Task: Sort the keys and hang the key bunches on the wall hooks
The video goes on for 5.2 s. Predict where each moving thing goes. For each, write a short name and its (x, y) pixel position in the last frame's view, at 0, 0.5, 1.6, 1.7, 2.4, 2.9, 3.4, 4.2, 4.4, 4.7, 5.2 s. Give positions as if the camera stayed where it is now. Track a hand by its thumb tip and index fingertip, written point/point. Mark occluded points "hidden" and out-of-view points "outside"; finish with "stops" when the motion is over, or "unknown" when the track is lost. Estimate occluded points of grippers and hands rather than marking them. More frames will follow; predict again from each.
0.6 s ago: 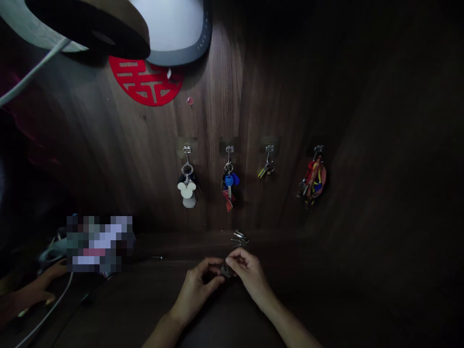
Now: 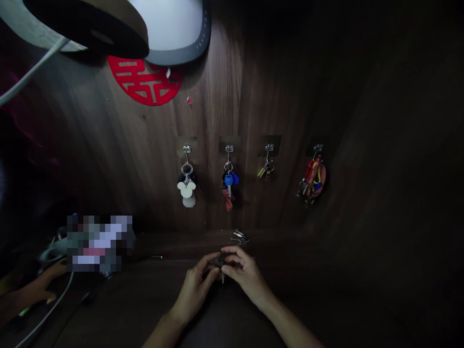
small dark key bunch: (220, 265) (220, 262) (220, 265) (219, 265) (221, 265) (246, 247) (274, 175) (268, 175) stops
left hand: (219, 269)/(222, 256) (220, 272)/(222, 253) (217, 263)/(219, 275) (217, 262)/(218, 277) (218, 263)/(218, 265) (220, 264)/(222, 265) (222, 266)/(223, 269) (222, 266)/(222, 269) (223, 267)/(223, 270) stops
right hand: (222, 267)/(222, 253) (224, 265)/(222, 252) (230, 260)/(224, 251) (230, 260)/(224, 252) (230, 261)/(228, 265) (251, 234)/(250, 238) (278, 162)/(279, 166) (271, 185)/(273, 188) (266, 206)/(268, 208) (259, 235)/(259, 237) (251, 267)/(246, 268)

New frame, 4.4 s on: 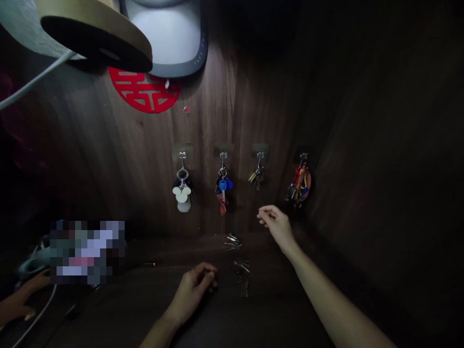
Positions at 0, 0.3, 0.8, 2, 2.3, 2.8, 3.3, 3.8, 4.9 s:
small brass key bunch: (243, 286) (243, 286) (244, 282) (225, 284) (220, 276) (217, 269) (219, 273) (217, 272) (261, 214)
left hand: (217, 270)/(217, 274) (219, 273)/(219, 276) (218, 273)/(219, 276) (215, 288)/(224, 273) (213, 275)/(220, 267) (212, 270)/(217, 261) (214, 270)/(218, 271) (214, 268)/(217, 271) (217, 274)/(222, 276)
right hand: (258, 210)/(260, 212) (252, 238)/(252, 240) (244, 270)/(240, 271) (226, 278)/(221, 277) (223, 289)/(218, 266) (225, 277)/(219, 268) (227, 272)/(222, 269) (225, 271)/(221, 274) (263, 207)/(262, 209)

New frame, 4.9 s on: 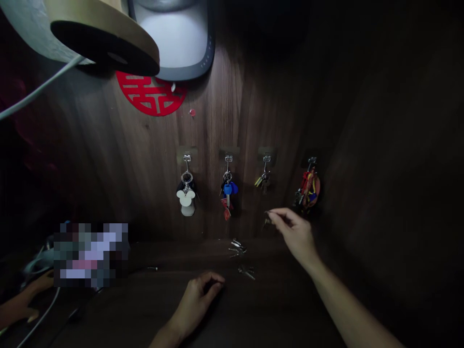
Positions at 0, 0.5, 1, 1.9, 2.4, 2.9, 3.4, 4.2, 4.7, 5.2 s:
small brass key bunch: (268, 220) (269, 183) stops
small silver key bunch: (246, 273) (246, 273) (246, 273) (246, 273) (243, 269) (242, 270) (226, 275) (220, 278) (226, 291) (243, 256)
left hand: (221, 282)/(226, 285) (221, 283)/(226, 287) (220, 282)/(225, 287) (222, 284)/(226, 289) (223, 284)/(226, 288) (222, 284)/(227, 287) (221, 286)/(225, 273) (221, 281)/(223, 291) (226, 291)/(227, 277) (223, 286)/(224, 281)
right hand: (271, 213)/(268, 215) (271, 169)/(272, 172) (269, 177)/(270, 177) (256, 242)/(255, 242) (248, 273)/(239, 266) (245, 271)/(241, 272) (230, 273)/(226, 273) (228, 275)/(224, 273) (226, 277)/(227, 284) (247, 249)/(248, 255)

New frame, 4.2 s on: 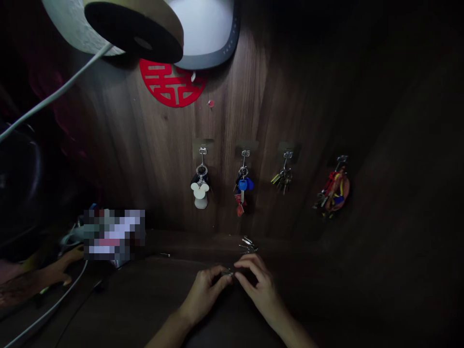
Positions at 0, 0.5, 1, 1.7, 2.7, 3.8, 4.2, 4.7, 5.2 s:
small silver key bunch: (231, 273) (236, 286) (256, 254) (295, 177) (290, 182) stops
silver keys on a shiny ring: (249, 246) (249, 246) (249, 246) (249, 246) (249, 246) (250, 257) (243, 272) (231, 277) (229, 274)
left hand: (231, 275)/(233, 285) (236, 286)/(237, 272) (233, 280)/(234, 276) (233, 281)/(234, 280) (234, 281)/(234, 280) (233, 280)/(235, 280) (233, 281)/(234, 268) (233, 284)/(237, 268) (229, 268)/(229, 277)
right hand: (238, 270)/(235, 268) (237, 273)/(237, 280) (260, 248)/(260, 254) (295, 162)/(293, 166) (285, 211)/(280, 209) (257, 253)/(256, 258) (243, 257)/(244, 263) (233, 264)/(234, 270) (235, 273)/(234, 269)

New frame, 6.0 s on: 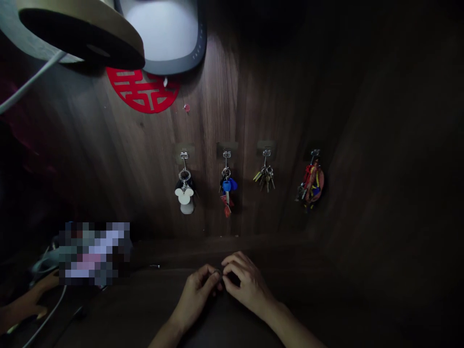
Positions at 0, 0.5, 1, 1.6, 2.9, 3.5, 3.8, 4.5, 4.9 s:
silver keys on a shiny ring: (220, 280) (221, 279) (222, 285) (287, 181) (271, 178) stops
left hand: (221, 272)/(220, 285) (223, 272)/(222, 275) (220, 271)/(224, 285) (222, 273)/(223, 279) (219, 275)/(221, 281) (221, 282)/(225, 286) (222, 285)/(228, 288) (219, 341)/(233, 318) (187, 345)/(207, 297)
right hand: (227, 275)/(225, 278) (231, 273)/(228, 278) (223, 274)/(223, 282) (289, 163)/(287, 167) (267, 214)/(266, 200) (254, 283)/(244, 276) (253, 288)/(244, 288) (252, 296)/(246, 299) (258, 311)/(237, 273)

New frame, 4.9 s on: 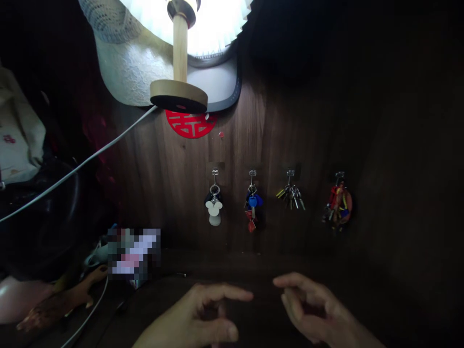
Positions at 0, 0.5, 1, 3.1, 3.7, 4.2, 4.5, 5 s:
left hand: (239, 334)/(247, 300) (186, 277)/(191, 231) (185, 272)/(190, 231) (122, 228)/(127, 230) (132, 216)/(137, 214) (204, 200)/(199, 189) (224, 192)/(211, 184) (219, 195)/(221, 196)
right hand: (298, 316)/(273, 282) (323, 266)/(305, 234) (313, 271)/(297, 235) unknown

